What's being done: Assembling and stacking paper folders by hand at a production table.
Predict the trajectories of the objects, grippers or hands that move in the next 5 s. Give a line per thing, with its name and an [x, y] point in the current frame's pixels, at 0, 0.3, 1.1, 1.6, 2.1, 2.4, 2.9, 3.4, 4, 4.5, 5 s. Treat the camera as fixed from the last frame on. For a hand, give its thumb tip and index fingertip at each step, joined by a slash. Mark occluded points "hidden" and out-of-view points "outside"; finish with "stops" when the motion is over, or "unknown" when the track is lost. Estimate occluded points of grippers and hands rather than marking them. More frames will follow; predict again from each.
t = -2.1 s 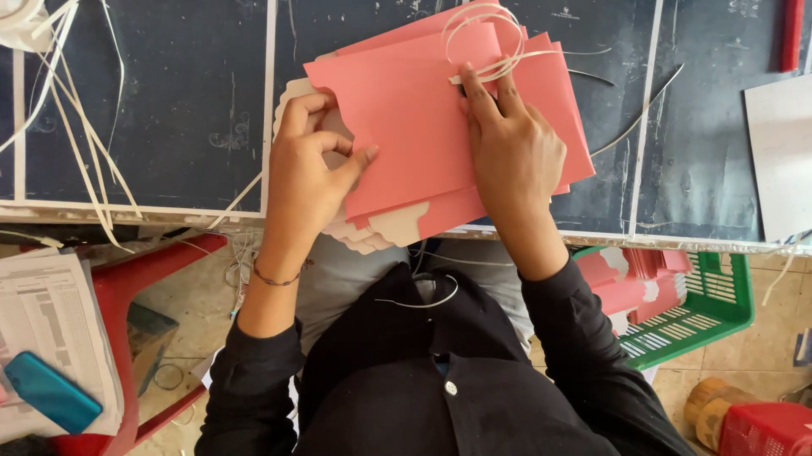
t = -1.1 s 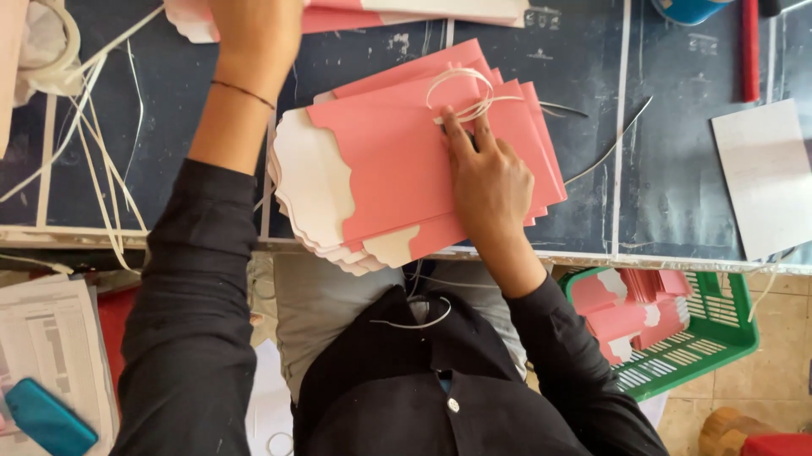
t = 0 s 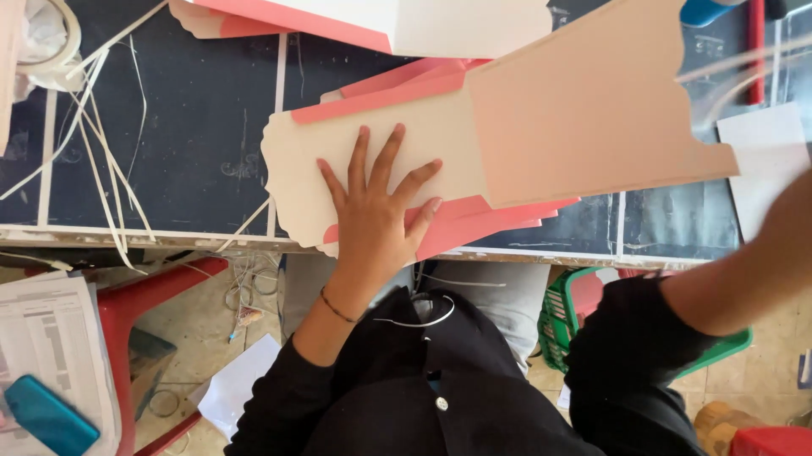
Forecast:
pink paper folder: [472, 139] [468, 143] [471, 144] [474, 129] [472, 131] [468, 136] [452, 144] [449, 145] [449, 143] [462, 150] [467, 140]
small dark cutter knife: [487, 113] [497, 109] [518, 225] [537, 213] [672, 168] [738, 158] [569, 203] [562, 209] [560, 204] [713, 180] [681, 173]
bunch of white tape backing strips: [749, 70] [532, 90] [552, 168] [590, 173] [676, 116] [727, 111] [626, 168] [626, 183] [625, 182] [704, 164] [655, 181]
left hand: [438, 197]/[440, 167] [434, 199]/[435, 169] [433, 197]/[436, 173] [401, 211]/[440, 166] [412, 211]/[392, 128] [405, 210]/[385, 130] [506, 213]/[520, 170] [512, 211]/[524, 165] [513, 206]/[522, 165] [512, 208]/[526, 165] [428, 206]/[466, 172]
right hand: [677, 93]/[670, 54] [505, 124]/[498, 93] [512, 229]/[504, 201] [538, 217]/[520, 194] [697, 135]/[688, 110] [777, 127]/[787, 89] [568, 205]/[568, 178] [564, 212]/[561, 186] [560, 207]/[559, 182] [715, 181]/[710, 190] [658, 148]/[734, 133]

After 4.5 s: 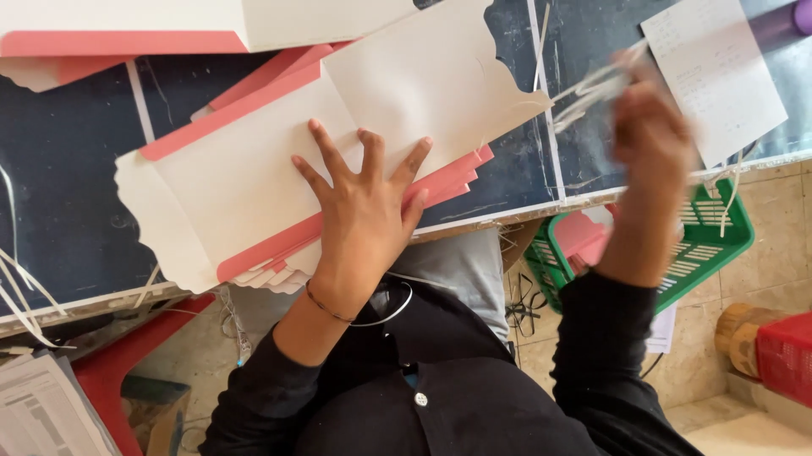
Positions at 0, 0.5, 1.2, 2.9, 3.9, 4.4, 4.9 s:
pink paper folder: [343, 139] [341, 129] [344, 116] [244, 77] [244, 77] [244, 77] hidden
pink paper folder: [228, 23] [228, 23] [228, 23] hidden [332, 133] stops
small dark cutter knife: [624, 101] [608, 97] hidden [341, 123] [362, 79] [362, 112] [409, 198]
bunch of white tape backing strips: [590, 91] [547, 126] stops
left hand: [422, 185]/[423, 136] [331, 206]/[360, 160] [345, 190]/[275, 115] unknown
right hand: [629, 102]/[621, 115] [576, 76]/[654, 38] [405, 90]/[402, 32] [371, 121]/[367, 95] [382, 81]/[380, 78] [380, 127]/[352, 100] [406, 207]/[389, 175]

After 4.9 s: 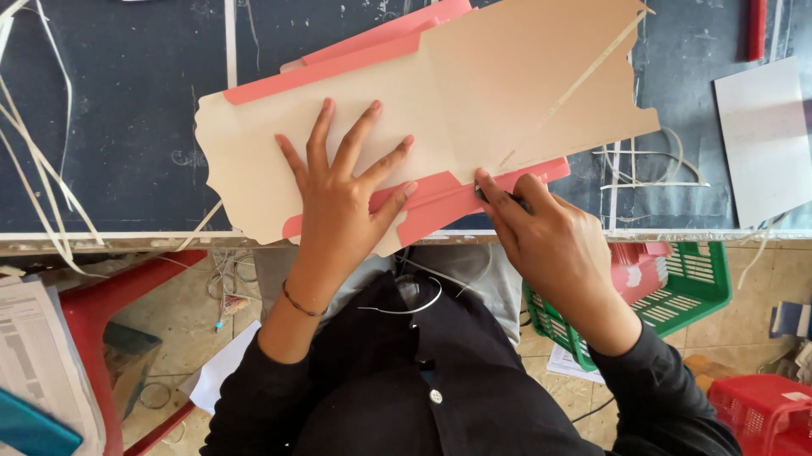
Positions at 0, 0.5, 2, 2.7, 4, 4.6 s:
pink paper folder: [438, 111] [444, 108] [384, 134] [387, 35] stops
pink paper folder: outside outside hidden outside [464, 100] [468, 104]
small dark cutter knife: [495, 198] hidden [440, 96] [444, 96] [526, 74] [508, 80]
bunch of white tape backing strips: [565, 95] [799, 135] [450, 60] [450, 65] [605, 42] [532, 20]
left hand: [418, 182]/[416, 146] [377, 195]/[367, 115] [345, 156]/[329, 177] outside [435, 177]/[428, 132] [427, 176]/[425, 139]
right hand: [489, 206]/[481, 171] outside [451, 103]/[445, 73] [446, 109]/[449, 76] [537, 89]/[532, 61] [512, 93]/[499, 73]

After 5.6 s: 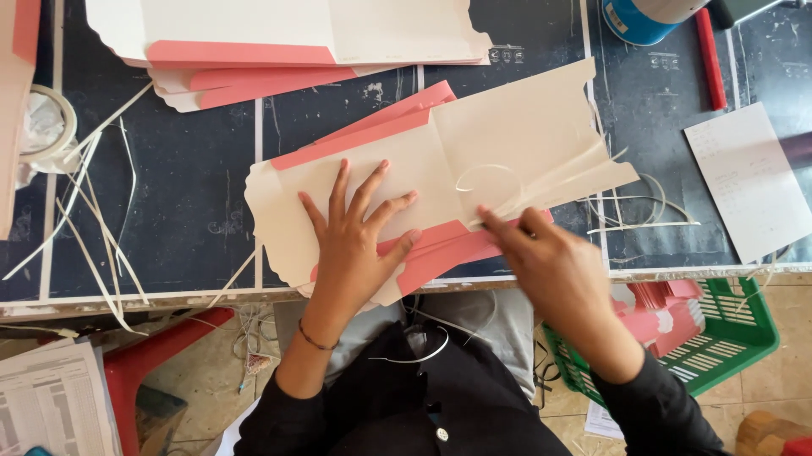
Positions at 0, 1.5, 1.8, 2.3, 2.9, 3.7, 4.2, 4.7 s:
pink paper folder: [444, 170] [371, 197] [360, 209] [365, 205] [370, 205] [381, 211] [381, 211] hidden
pink paper folder: [317, 28] [317, 28] hidden hidden hidden [329, 59] [376, 131] [413, 164]
small dark cutter knife: [492, 231] [441, 151] [437, 153] [435, 154] [434, 158] [436, 160] hidden hidden
bunch of white tape backing strips: [507, 193] [477, 120] [467, 131] [465, 134] [469, 141] [482, 141] [481, 146] [595, 93]
left hand: [417, 232]/[414, 201] [315, 194]/[328, 186] [341, 203]/[335, 240] [354, 214]/[344, 232] [359, 218]/[332, 220] [419, 78]/[414, 74] [344, 182]/[331, 159] [398, 222]/[400, 193]
right hand: [508, 235]/[490, 213] [443, 160]/[439, 136] [445, 158]/[441, 139] [441, 158]/[437, 136] [437, 165]/[443, 147] [439, 169]/[442, 141] [463, 184]/[454, 167] [566, 124]/[543, 84]

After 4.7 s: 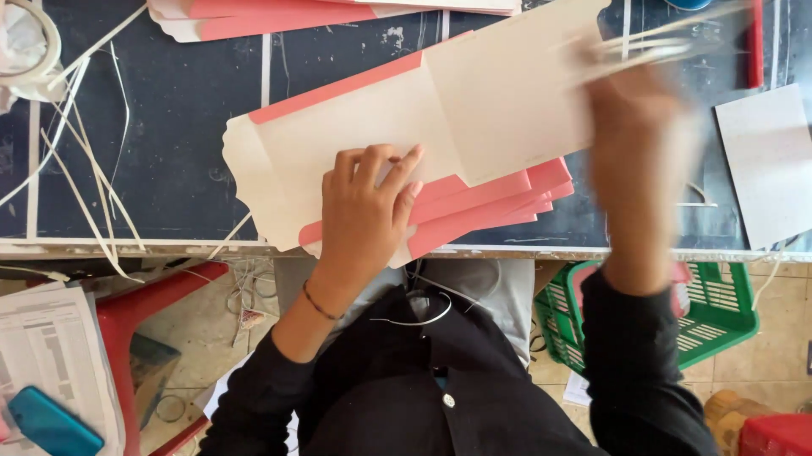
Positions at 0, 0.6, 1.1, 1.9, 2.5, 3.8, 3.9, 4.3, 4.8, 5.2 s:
pink paper folder: [438, 120] [443, 126] [441, 128] [461, 116] [381, 157] [378, 162] [378, 162] hidden hidden hidden
pink paper folder: [304, 5] [304, 5] [304, 5] [304, 5] hidden hidden hidden [428, 129] [438, 133] [438, 127]
small dark cutter knife: hidden hidden [499, 204] [645, 150] [437, 123] hidden hidden hidden hidden hidden
bunch of white tape backing strips: [647, 53] [524, 115] [534, 169] [515, 123] [500, 86] [497, 97] [498, 98] [745, 54] [503, 45] [525, 131]
left hand: [415, 183]/[420, 152] [420, 190]/[423, 165] [424, 190]/[423, 164] [409, 198]/[380, 121] [327, 156]/[332, 171] unknown
right hand: [608, 87]/[590, 39] [487, 159]/[488, 154] [497, 210]/[487, 180] [674, 109]/[644, 86] [444, 128]/[438, 100] [441, 143]/[437, 111] [442, 141]/[439, 112] [733, 72]/[724, 53] [460, 78]/[457, 50] [493, 188]/[493, 185]

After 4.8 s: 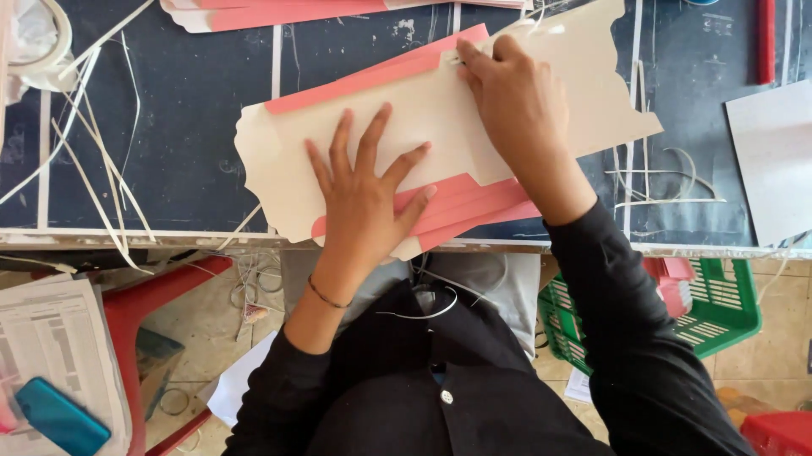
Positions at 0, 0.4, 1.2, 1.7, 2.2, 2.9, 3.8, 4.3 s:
pink paper folder: [450, 123] [451, 118] [473, 119] [494, 113] [408, 145] [401, 147] [429, 173] hidden
pink paper folder: hidden hidden hidden hidden hidden hidden [439, 64] [449, 123]
small dark cutter knife: hidden hidden hidden [641, 172] [465, 111] hidden hidden hidden
bunch of white tape backing strips: [514, 35] [535, 122] [666, 88] [764, 62] [524, 76] [511, 84] [550, 87] hidden
left hand: [434, 186]/[428, 153] [429, 187]/[426, 152] [400, 196]/[414, 134] [429, 198]/[398, 119] [374, 166]/[372, 139] [375, 178]/[359, 194] [395, 136]/[386, 94] [420, 185]/[431, 167]
right hand: [469, 69]/[467, 40] [502, 180]/[502, 176] unknown

